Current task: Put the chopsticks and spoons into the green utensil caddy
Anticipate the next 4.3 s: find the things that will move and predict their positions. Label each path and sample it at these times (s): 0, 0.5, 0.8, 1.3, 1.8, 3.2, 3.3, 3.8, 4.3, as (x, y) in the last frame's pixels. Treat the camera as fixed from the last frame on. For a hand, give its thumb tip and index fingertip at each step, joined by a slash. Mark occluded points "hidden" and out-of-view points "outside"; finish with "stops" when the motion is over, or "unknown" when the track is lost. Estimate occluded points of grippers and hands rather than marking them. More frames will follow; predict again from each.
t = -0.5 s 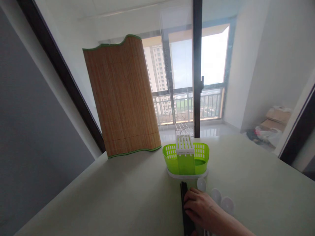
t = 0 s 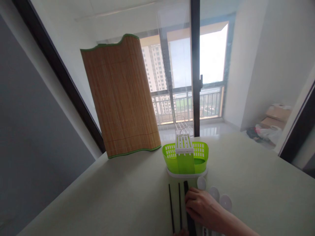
pair of black chopsticks: hidden hidden (144, 204) (141, 206) (143, 182) (147, 153) (147, 139) (175, 143) (175, 144)

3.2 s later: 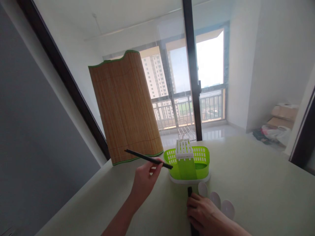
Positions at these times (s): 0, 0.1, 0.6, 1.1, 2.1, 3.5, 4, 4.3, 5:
pair of black chopsticks: (149, 159) (149, 146) (177, 148) (176, 149) (175, 152) stops
pair of black chopsticks: hidden hidden hidden hidden (188, 210) (187, 194) (183, 197) (150, 141) (174, 151)
left hand: (163, 165)/(164, 163) (161, 152)/(161, 151) (174, 157)/(178, 158) unknown
right hand: (190, 219)/(191, 221) (190, 219)/(191, 221) (189, 221)/(191, 218) (190, 221)/(191, 220) (191, 216)/(192, 223) (187, 226)/(187, 223) (188, 224)/(183, 215) (191, 215)/(183, 207) (191, 212)/(192, 214)

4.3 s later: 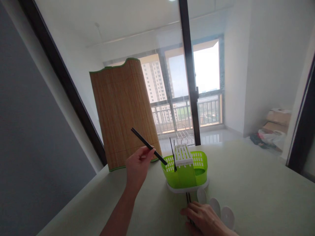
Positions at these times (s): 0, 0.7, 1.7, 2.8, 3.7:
pair of black chopsticks: (149, 146) (173, 156) (173, 157) (173, 157) hidden
pair of black chopsticks: (190, 206) (190, 206) (147, 225) (177, 199) (173, 156)
left hand: (154, 151)/(153, 149) (171, 155)/(171, 152) (161, 207)/(167, 207) (174, 192)/(176, 191) (173, 151)/(173, 153)
right hand: (190, 224)/(182, 216) (191, 221)/(192, 223) (189, 233)/outside (188, 229)/(186, 223) (187, 217)/(191, 221)

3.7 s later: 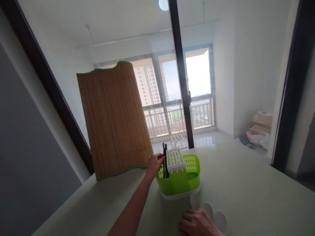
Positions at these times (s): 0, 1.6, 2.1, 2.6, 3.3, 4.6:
white soup spoon: (195, 202) (188, 218) (157, 166) (159, 161) stops
white soup spoon: (207, 210) (207, 210) (207, 210) (207, 210) (207, 210) (176, 212)
right hand: (181, 226)/(184, 230) (195, 213)/(189, 207) (196, 199)/(190, 199) (190, 203)/(188, 207) (202, 199)/(205, 202) (190, 210)/(183, 204)

